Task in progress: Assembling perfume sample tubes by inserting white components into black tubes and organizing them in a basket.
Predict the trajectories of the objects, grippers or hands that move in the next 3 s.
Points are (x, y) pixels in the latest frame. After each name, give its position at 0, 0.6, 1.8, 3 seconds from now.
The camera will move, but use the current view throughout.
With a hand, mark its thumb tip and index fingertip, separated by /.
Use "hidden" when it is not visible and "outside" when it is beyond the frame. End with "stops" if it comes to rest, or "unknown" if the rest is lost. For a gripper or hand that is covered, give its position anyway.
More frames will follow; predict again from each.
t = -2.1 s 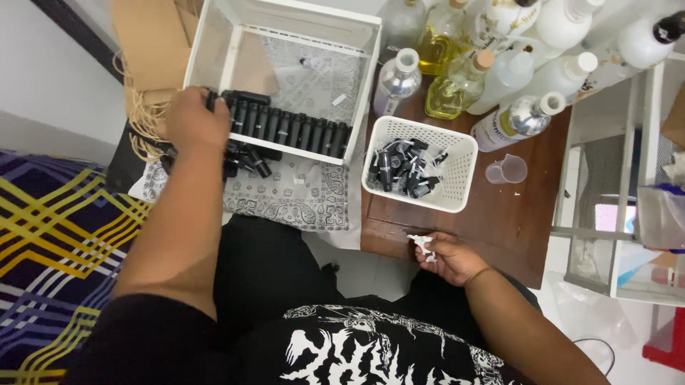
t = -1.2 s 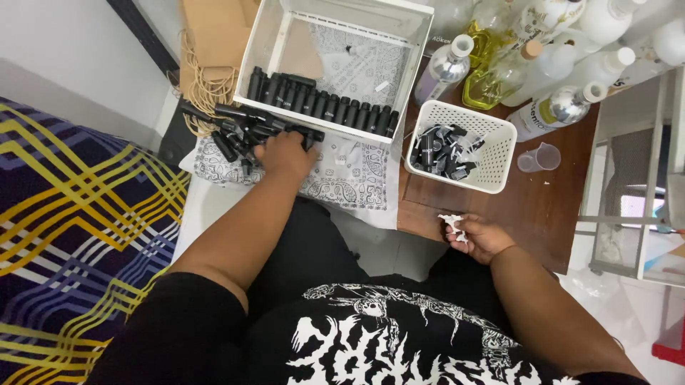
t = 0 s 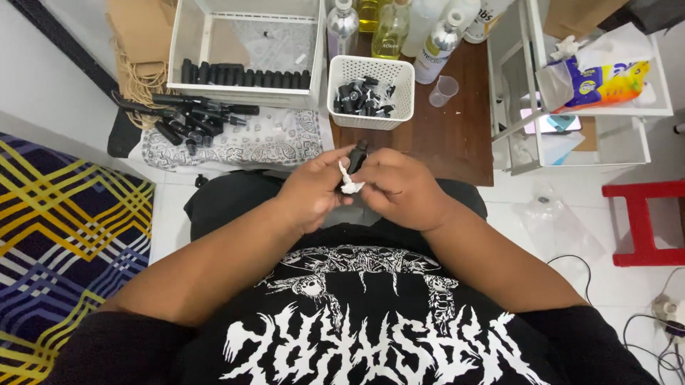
crumpled white tissue: (349, 182) (355, 184) (351, 175) (353, 152)
black perfume tube: (355, 159) (360, 162) (349, 166) (349, 175)
right hand: (357, 181)/(351, 177) (358, 186)/(356, 181) (357, 179)/(354, 175) (363, 160)/(361, 155)

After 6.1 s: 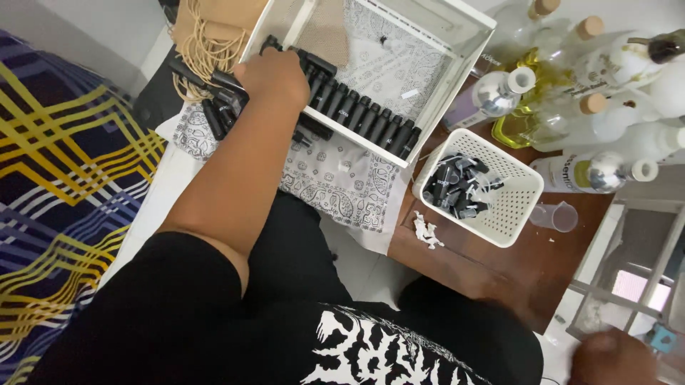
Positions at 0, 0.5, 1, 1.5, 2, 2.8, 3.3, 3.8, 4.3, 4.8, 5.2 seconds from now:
crumpled white tissue: (426, 231) (426, 231) (422, 229) (444, 271) (440, 271) (449, 273) (451, 274) (453, 251) (454, 232) (507, 242) (469, 258)
black spray pump with white stem: hidden hidden hidden hidden hidden hidden (296, 132) (368, 211) (389, 268) (499, 251) (451, 281)
left hand: (291, 95)/(288, 76) (290, 65)/(286, 80) (279, 132)/(282, 109) (278, 130)/(277, 123) (297, 139)/(261, 116) (273, 133)/(265, 125) (273, 138)/(269, 147) (349, 219)/(354, 217) (394, 275)/(394, 273) (363, 191)/(365, 156) (461, 275)/(466, 271)

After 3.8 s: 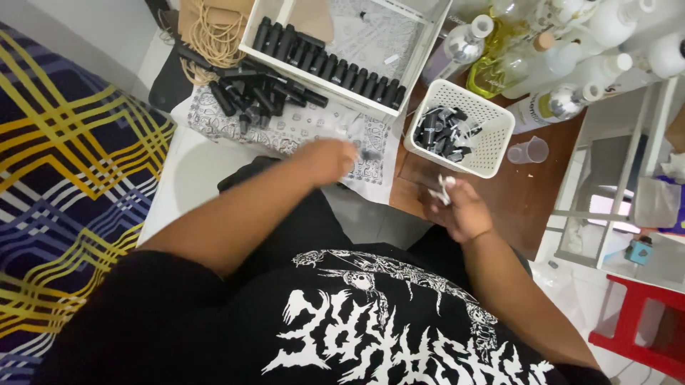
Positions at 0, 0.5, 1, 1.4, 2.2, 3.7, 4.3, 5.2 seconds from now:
crumpled white tissue: (444, 189) (443, 170) (487, 163) (455, 168) (459, 216) (494, 213) (447, 212) (459, 181)
black spray pump with white stem: (367, 155) (391, 207) (481, 173) (443, 191) (439, 242) (441, 250) (430, 230) (414, 205)
left hand: (352, 162)/(356, 163) (396, 211)/(395, 212) (361, 138)/(359, 108) (450, 183)/(454, 182) (451, 225)/(448, 224) (446, 251)/(446, 253) (429, 222)/(428, 224) (418, 205)/(418, 205)
right hand: (444, 182)/(445, 181) (433, 168)/(437, 167) (496, 148)/(496, 153) (455, 170)/(460, 174) (469, 219)/(463, 218) (501, 217)/(495, 216) (455, 218)/(450, 221) (451, 181)/(452, 182)

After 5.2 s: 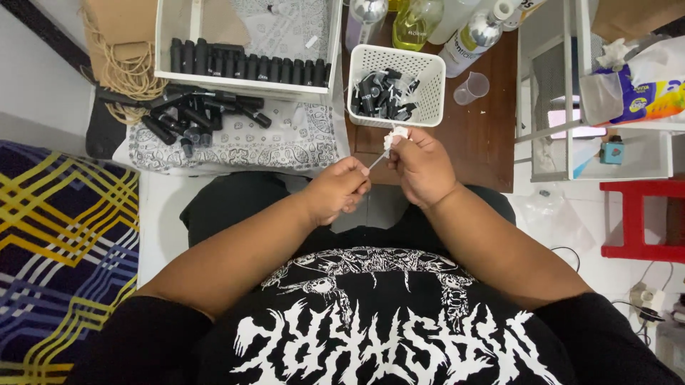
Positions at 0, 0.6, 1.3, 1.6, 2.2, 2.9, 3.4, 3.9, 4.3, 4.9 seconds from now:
crumpled white tissue: (396, 137) (392, 95) (365, 123) (380, 107) (382, 101) (382, 103) (415, 80) (355, 137) (387, 106) (387, 139)
black spray pump with white stem: (364, 173) (339, 152) (350, 148) (347, 148) (337, 148) (345, 148) (343, 148) (345, 149) (347, 149) (340, 156)
left hand: (368, 172)/(369, 173) (344, 141)/(341, 143) (352, 148)/(352, 149) (349, 146)/(348, 147) (341, 140)/(341, 142) (348, 146)/(348, 147) (346, 147)/(345, 147) (351, 148)/(352, 150) (350, 147)/(350, 148) (340, 147)/(344, 141)
right hand: (389, 139)/(391, 140) (392, 103)/(395, 114) (365, 124)/(365, 127) (379, 108)/(379, 113) (385, 110)/(383, 132) (378, 106)/(382, 114) (408, 87)/(412, 95) (352, 138)/(354, 141) (379, 109)/(383, 115) (381, 151)/(387, 148)

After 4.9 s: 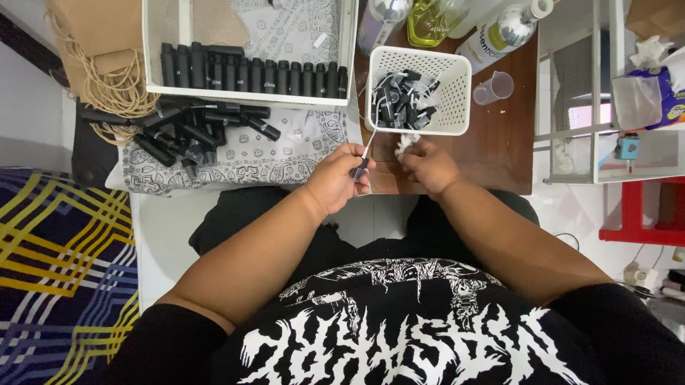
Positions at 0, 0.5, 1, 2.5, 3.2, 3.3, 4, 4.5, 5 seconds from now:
crumpled white tissue: (406, 144) (408, 139) hidden (392, 152) (372, 163) (374, 167) (378, 160) stops
black spray pump with white stem: (360, 169) (365, 171) (377, 167) (365, 159) (368, 169) (370, 172) (373, 163) (376, 158) (361, 151)
left hand: (360, 160)/(364, 152) (370, 162)/(372, 154) (376, 166)/(383, 165) (366, 163)/(365, 158) (368, 159)/(368, 165) (370, 161)/(369, 168) (366, 157)/(366, 154) (363, 151)/(365, 152) (370, 155)/(366, 153)
right hand: (400, 158)/(404, 153) (399, 148)/(393, 141) (410, 127)/(402, 134) (399, 155)/(399, 147) (380, 171)/(377, 162) (379, 173)/(379, 165) (382, 167)/(382, 165) (383, 162)/(380, 160) (379, 154)/(376, 149)

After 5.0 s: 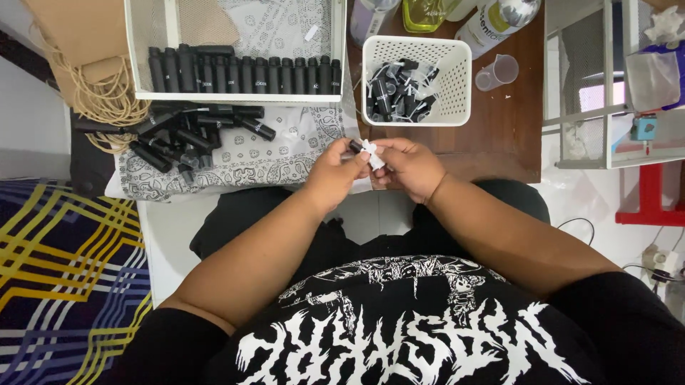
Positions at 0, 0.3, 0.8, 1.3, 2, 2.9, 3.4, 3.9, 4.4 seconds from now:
crumpled white tissue: (372, 156) (375, 165) (384, 146) (373, 154) (377, 143) (370, 159) (384, 144) (379, 164) (389, 147)
black spray pump with white stem: (358, 149) (364, 158) (358, 141) (364, 150) (367, 151) (366, 148) (368, 161) (360, 169) (367, 160)
left hand: (367, 153)/(363, 150) (378, 165)/(368, 157) (356, 145)/(361, 144) (365, 155)/(370, 150) (366, 157)/(368, 147) (358, 146)/(359, 147) (373, 169)/(360, 162) (370, 177)/(358, 173) (367, 166)/(354, 168)
right hand: (376, 151)/(373, 146) (371, 156)/(368, 152) (381, 149)/(384, 138) (376, 151)/(373, 140) (377, 147)/(374, 136) (377, 158)/(373, 145) (377, 149)/(379, 141) (372, 168)/(372, 159) (384, 151)/(383, 145)

